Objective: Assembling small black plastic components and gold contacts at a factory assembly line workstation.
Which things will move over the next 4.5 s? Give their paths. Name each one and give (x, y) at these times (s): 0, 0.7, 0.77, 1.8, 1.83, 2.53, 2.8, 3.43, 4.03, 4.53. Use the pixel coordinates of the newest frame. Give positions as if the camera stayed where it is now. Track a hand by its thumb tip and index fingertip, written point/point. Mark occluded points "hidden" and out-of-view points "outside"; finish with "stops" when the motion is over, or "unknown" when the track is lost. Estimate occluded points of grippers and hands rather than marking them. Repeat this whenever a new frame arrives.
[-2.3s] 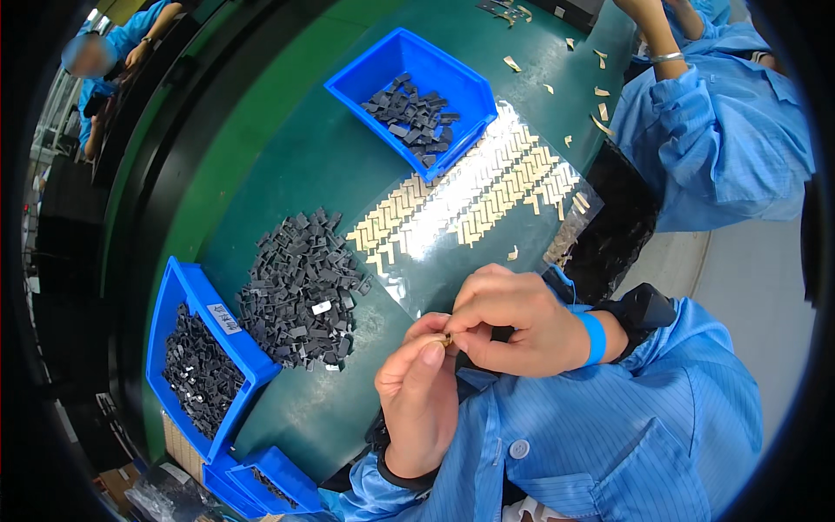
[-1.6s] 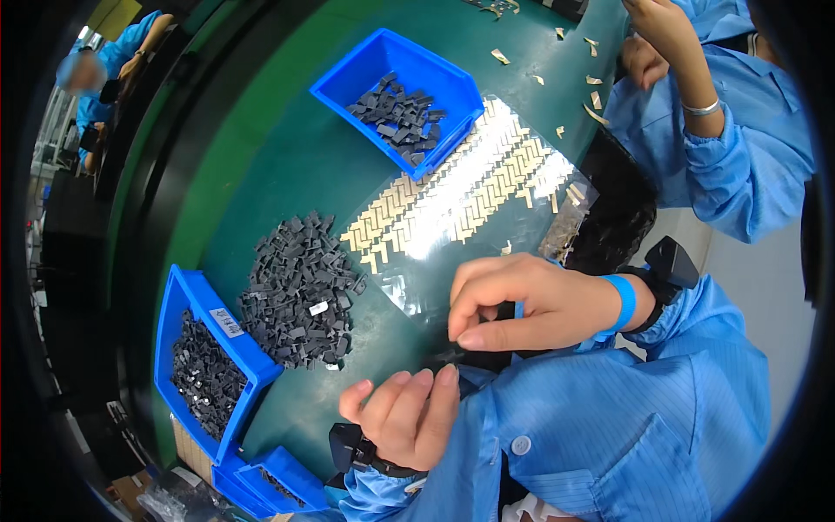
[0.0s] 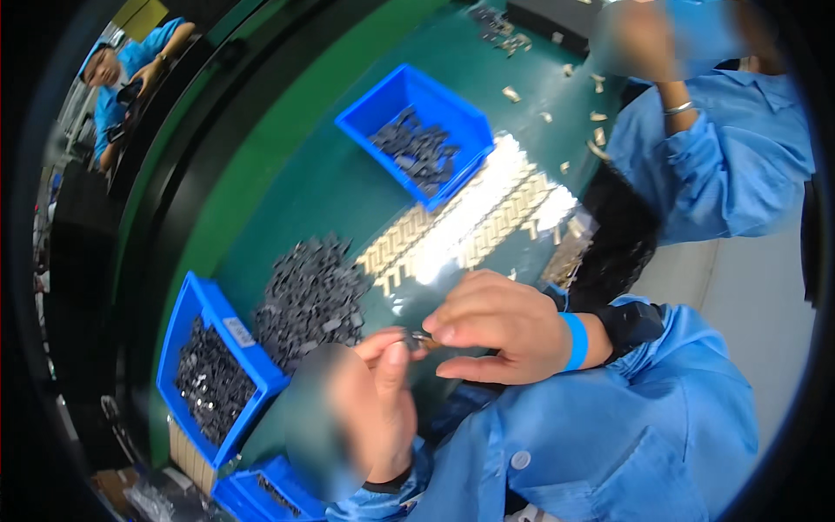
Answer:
small adhesive gold contact: (428, 342) (432, 363) (435, 355) (424, 357) (423, 357) (426, 357) (427, 357) (426, 355) (423, 360) (420, 367)
small black plastic component: (411, 342) (429, 372) (425, 368) (423, 371) (423, 371) (424, 365) (425, 366) (425, 363) (423, 366) (417, 374)
left hand: (394, 354)/(395, 338) (431, 392)/(417, 345) (428, 389)/(414, 350) (435, 386)/(416, 358) (435, 387)/(416, 358) (427, 383)/(418, 355) (424, 383)/(416, 357) (420, 384)/(415, 356) (419, 383)/(415, 361) (425, 390)/(399, 359)
right hand: (444, 365)/(438, 332) (447, 389)/(437, 359) (448, 378)/(441, 353) (440, 370)/(447, 365) (440, 370)/(447, 365) (443, 368)/(447, 363) (440, 373)/(448, 367) (441, 366)/(447, 362) (438, 373)/(443, 364) (434, 382)/(429, 361)

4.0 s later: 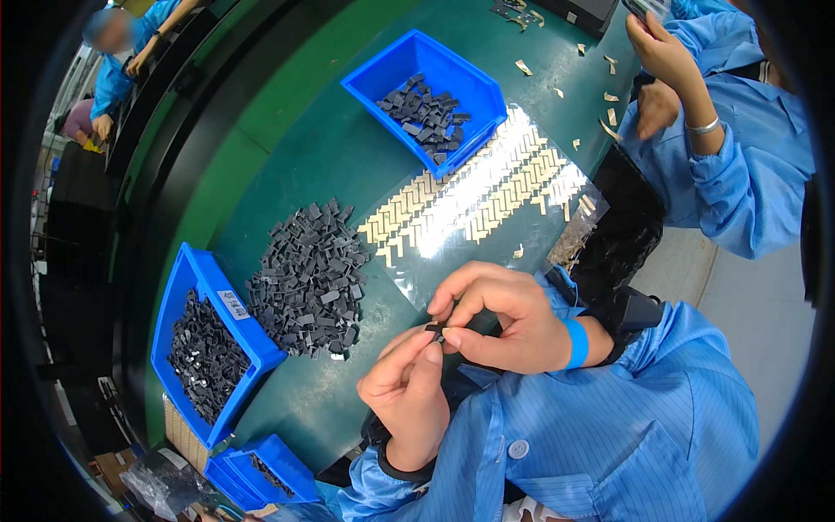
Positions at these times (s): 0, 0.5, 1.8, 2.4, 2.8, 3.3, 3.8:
small black plastic component: (436, 335) (429, 344) (437, 356) (441, 360) (455, 355) hidden hidden
left hand: (429, 355)/(427, 330) (437, 361)/(411, 327) (439, 370)/(424, 319) (445, 372)/(440, 339) (427, 373)/(447, 350) (208, 405)/(188, 387) (398, 285)/(360, 220)
right hand: (451, 344)/(457, 334) (447, 353)/(443, 330) (452, 357)/(458, 361) (447, 363)/(465, 367) (462, 388)/(471, 344) (458, 275)/(470, 261) (403, 276)/(383, 253)

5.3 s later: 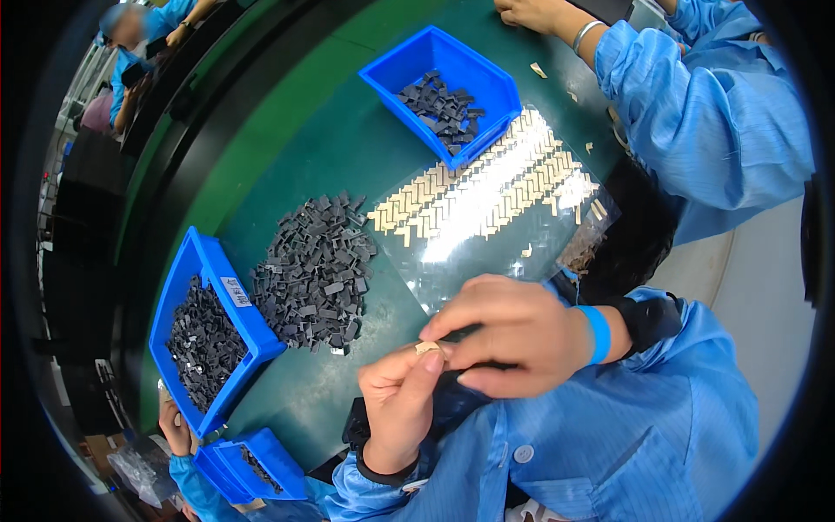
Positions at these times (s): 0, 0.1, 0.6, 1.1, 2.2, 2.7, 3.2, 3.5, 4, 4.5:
small adhesive gold contact: (427, 347) (444, 356) (468, 356) (460, 359) (470, 350) (468, 365) (463, 358) (477, 357) hidden hidden
left hand: (434, 364)/(451, 356) (451, 369)/(464, 361) (457, 369)/(464, 353) (454, 369)/(457, 356) (466, 369)/(475, 354) (453, 375)/(457, 357) (451, 374)/(466, 360) (454, 368)/(476, 359) (461, 404)/(468, 404) (456, 403)/(465, 398)
right hand: (464, 382)/(458, 362) (468, 365)/(464, 344) (479, 354)/(479, 346) (474, 366)/(471, 353) (564, 314)/(566, 297) (485, 371)/(480, 359) (480, 370)/(476, 360) (501, 357)/(503, 355) (553, 327)/(550, 321) (477, 383)/(480, 380)

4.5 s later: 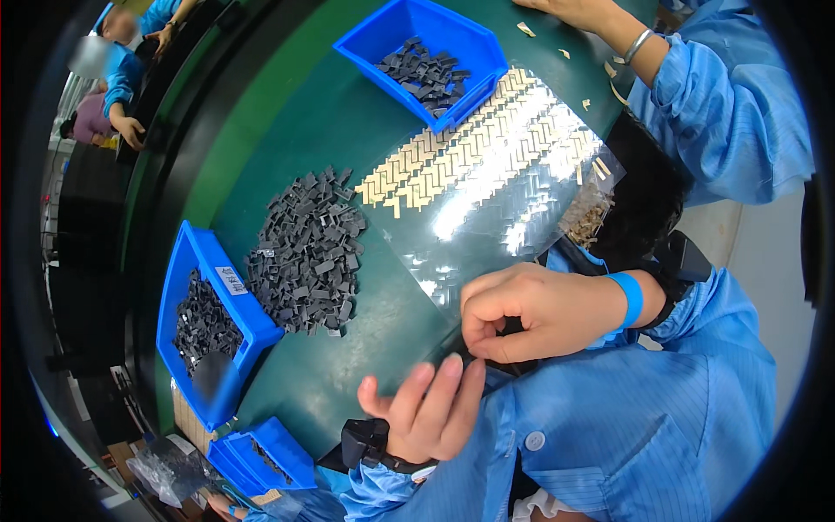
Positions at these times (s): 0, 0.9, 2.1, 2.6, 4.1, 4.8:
small adhesive gold contact: hidden (447, 334) hidden (443, 310) (443, 328) (448, 329)
small black plastic component: hidden (398, 346) (391, 327) (434, 327) (439, 339) (438, 338)
left hand: (463, 378)/(471, 373) (404, 359)/(385, 345) (388, 344)/(384, 322) (429, 350)/(423, 316) (437, 360)/(426, 329) (445, 355)/(409, 317)
right hand: (482, 358)/(485, 354) (464, 344)/(457, 330) (455, 364)/(456, 348) (465, 325)/(458, 316) (456, 350)/(464, 344) (459, 351)/(446, 320)

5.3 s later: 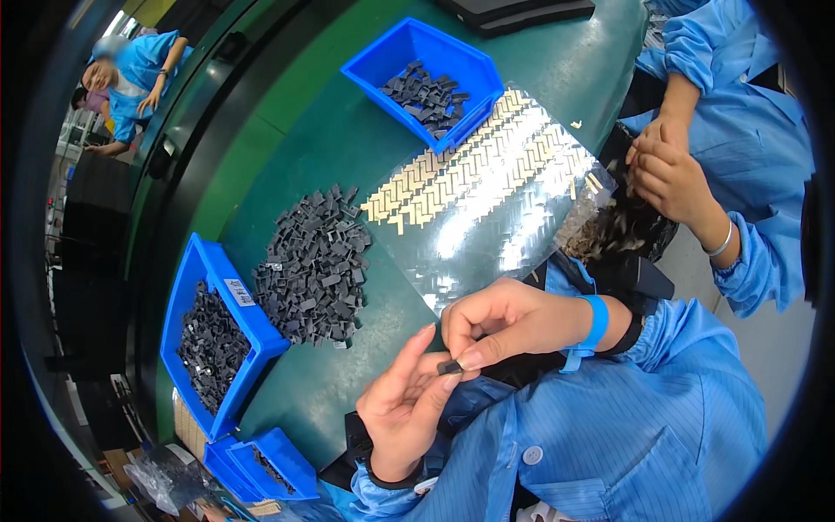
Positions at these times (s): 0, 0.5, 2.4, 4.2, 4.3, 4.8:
left hand: (458, 381)/(422, 325) (476, 375)/(456, 330) (275, 421)/(270, 407) (461, 257)/(461, 215) (459, 255)/(457, 213) (430, 245)/(429, 215)
right hand: (469, 373)/(460, 368) (463, 373)/(464, 366) (536, 290)/(536, 284) (526, 286)/(523, 277) (525, 289)/(524, 282) (592, 200)/(597, 199)

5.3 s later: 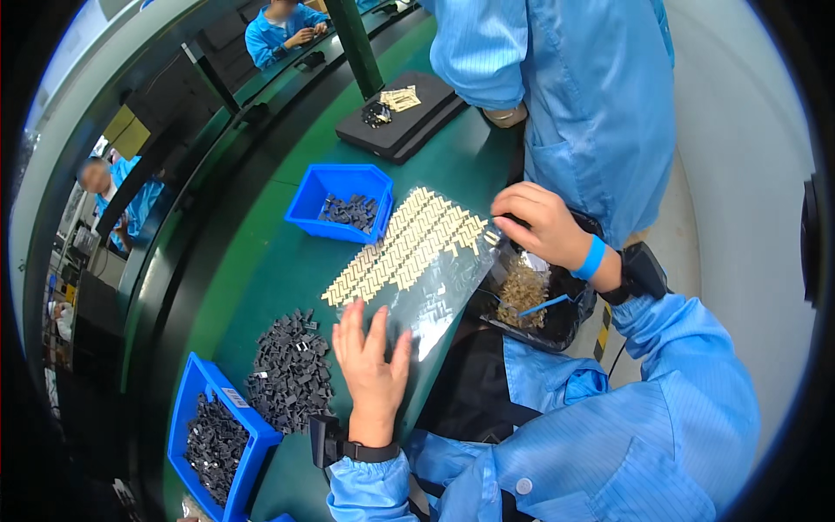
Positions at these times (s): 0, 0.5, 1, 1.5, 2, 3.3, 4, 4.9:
blue bin partly filled with black parts: (341, 202) (344, 206) (328, 217) stops
left hand: (404, 341)/(383, 315) (431, 357)/(414, 328) (429, 351)/(414, 323) (419, 355)/(404, 324) (473, 294)/(456, 249) (484, 272)/(456, 222) (457, 259)/(434, 212) (470, 269)/(450, 224)
right hand: (502, 224)/(503, 214) (374, 189)/(380, 181) (384, 193)/(384, 183) (508, 232)/(504, 221) (505, 234)/(500, 225) (483, 253)/(478, 239) (497, 239)/(489, 223) (479, 251)/(476, 242)

